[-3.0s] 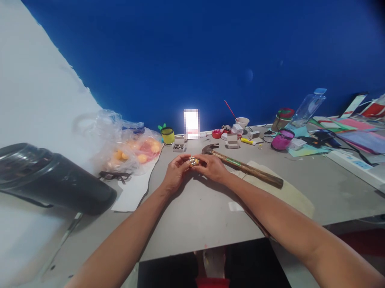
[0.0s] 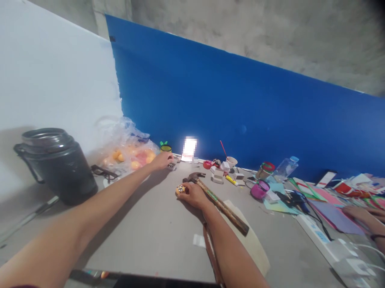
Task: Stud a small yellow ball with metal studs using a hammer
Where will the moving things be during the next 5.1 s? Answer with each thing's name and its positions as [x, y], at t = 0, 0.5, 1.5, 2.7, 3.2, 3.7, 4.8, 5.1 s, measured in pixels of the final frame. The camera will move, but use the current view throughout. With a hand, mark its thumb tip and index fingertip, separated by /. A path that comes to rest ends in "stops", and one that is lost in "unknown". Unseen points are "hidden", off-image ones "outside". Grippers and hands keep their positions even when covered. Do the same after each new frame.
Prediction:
small yellow studded ball: [180, 190] [179, 193] [184, 199] [176, 187] [176, 188] [177, 192] stops
small metal stud: hidden [173, 186] [191, 180] [183, 188] [180, 188] [179, 191] hidden hidden
left hand: [174, 162]/[171, 164] [176, 181]/[173, 184] [185, 206]/[190, 193] [181, 192]/[181, 183] [178, 194]/[179, 191] [180, 194]/[180, 195] stops
right hand: [178, 198]/[179, 194] [177, 199]/[180, 185] [191, 179]/[193, 179] [182, 186]/[185, 190] [179, 187]/[182, 192] [177, 190]/[181, 196] [178, 193]/[181, 197] [178, 193]/[182, 197]

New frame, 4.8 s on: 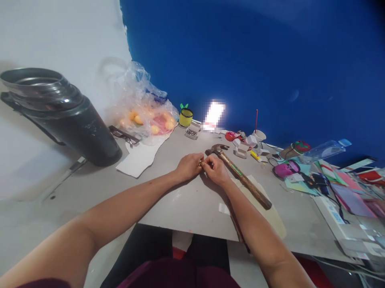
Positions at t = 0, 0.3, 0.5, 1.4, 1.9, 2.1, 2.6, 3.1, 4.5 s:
small yellow studded ball: [200, 163] [200, 162] [200, 162] [196, 157] [201, 158] [203, 158] stops
left hand: [200, 165]/[202, 165] [202, 166]/[202, 167] [202, 165]/[202, 164] [201, 148]/[202, 156] [204, 150]/[204, 150] [205, 151]/[207, 151] [208, 157]/[205, 149] [207, 154]/[206, 149] [205, 154]/[204, 147]
right hand: [203, 163]/[206, 168] [202, 163]/[206, 168] [203, 161]/[206, 167] [203, 160]/[205, 167] [194, 165]/[200, 156] [197, 163]/[200, 157] [198, 162]/[200, 155] [198, 163]/[199, 155] [203, 161]/[200, 154]

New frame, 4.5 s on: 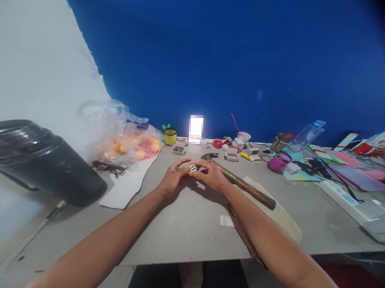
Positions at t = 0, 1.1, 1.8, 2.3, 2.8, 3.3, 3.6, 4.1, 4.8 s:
small yellow studded ball: [192, 170] [191, 168] [191, 173] [190, 168] [183, 164] [181, 161] [183, 161] [177, 159] [184, 161]
left hand: [192, 166]/[191, 160] [190, 163]/[191, 160] [193, 168]/[192, 164] [189, 164]/[190, 160] [181, 159]/[183, 158] [179, 158]/[181, 154] [181, 159]/[183, 153] [177, 157]/[182, 157] [184, 164]/[183, 155]
right hand: [192, 173]/[188, 167] [191, 171]/[188, 162] [188, 178]/[186, 170] [192, 175]/[189, 161] [205, 160]/[204, 161] [204, 174]/[204, 176] stops

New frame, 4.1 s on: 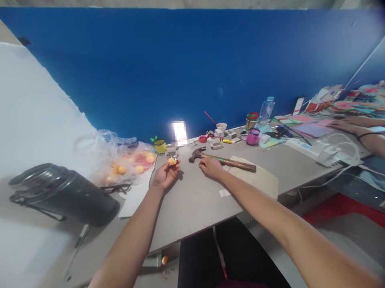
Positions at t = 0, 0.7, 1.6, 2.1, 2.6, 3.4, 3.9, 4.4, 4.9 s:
small yellow studded ball: [172, 162] [179, 162] [178, 162] [176, 167] [174, 164] [178, 167] stops
wooden-handled claw hammer: [224, 161] [224, 161] [224, 161] [224, 161] [223, 161] [211, 153] [207, 153] [206, 151] [225, 158]
left hand: [171, 160]/[175, 159] [179, 163]/[176, 157] [183, 166]/[176, 160] [181, 169]/[177, 162] [181, 167]/[178, 162] [184, 170]/[181, 159] unknown
right hand: [201, 165]/[200, 167] [200, 165]/[200, 167] [201, 166]/[200, 167] [204, 161]/[202, 158] [203, 159]/[207, 156] [194, 157]/[193, 151] [191, 158]/[190, 153] [191, 156]/[191, 152] [203, 157]/[203, 155]

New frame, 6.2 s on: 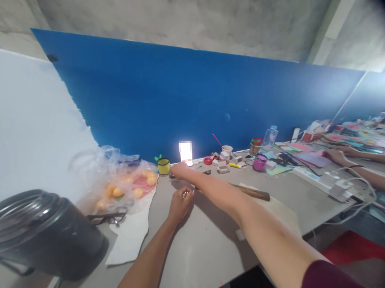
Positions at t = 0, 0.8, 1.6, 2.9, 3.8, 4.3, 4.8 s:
left hand: [192, 191]/[191, 199] [192, 191]/[191, 198] [194, 195]/[187, 186] [193, 195]/[190, 184] [194, 193]/[187, 182] [195, 194]/[187, 185] [194, 195]/[189, 184]
right hand: [177, 174]/[174, 173] [177, 174]/[175, 175] [196, 187]/[196, 186] stops

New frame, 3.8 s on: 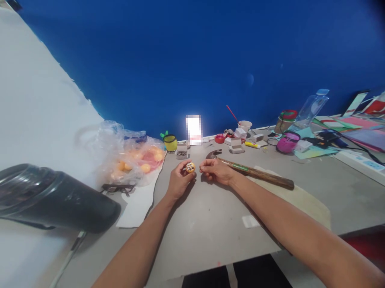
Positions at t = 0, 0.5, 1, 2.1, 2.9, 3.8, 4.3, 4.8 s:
left hand: [198, 173]/[191, 161] [198, 174]/[191, 164] [198, 175]/[194, 163] [200, 175]/[198, 170] [200, 175]/[198, 171] [198, 176]/[197, 173] [199, 176]/[196, 172] [194, 174]/[190, 164]
right hand: [199, 169]/[201, 168] [199, 169]/[201, 168] [199, 170]/[201, 169] [195, 173]/[198, 173] [195, 174]/[199, 174] [193, 174]/[197, 173] [192, 176]/[197, 175] [217, 159]/[220, 155]

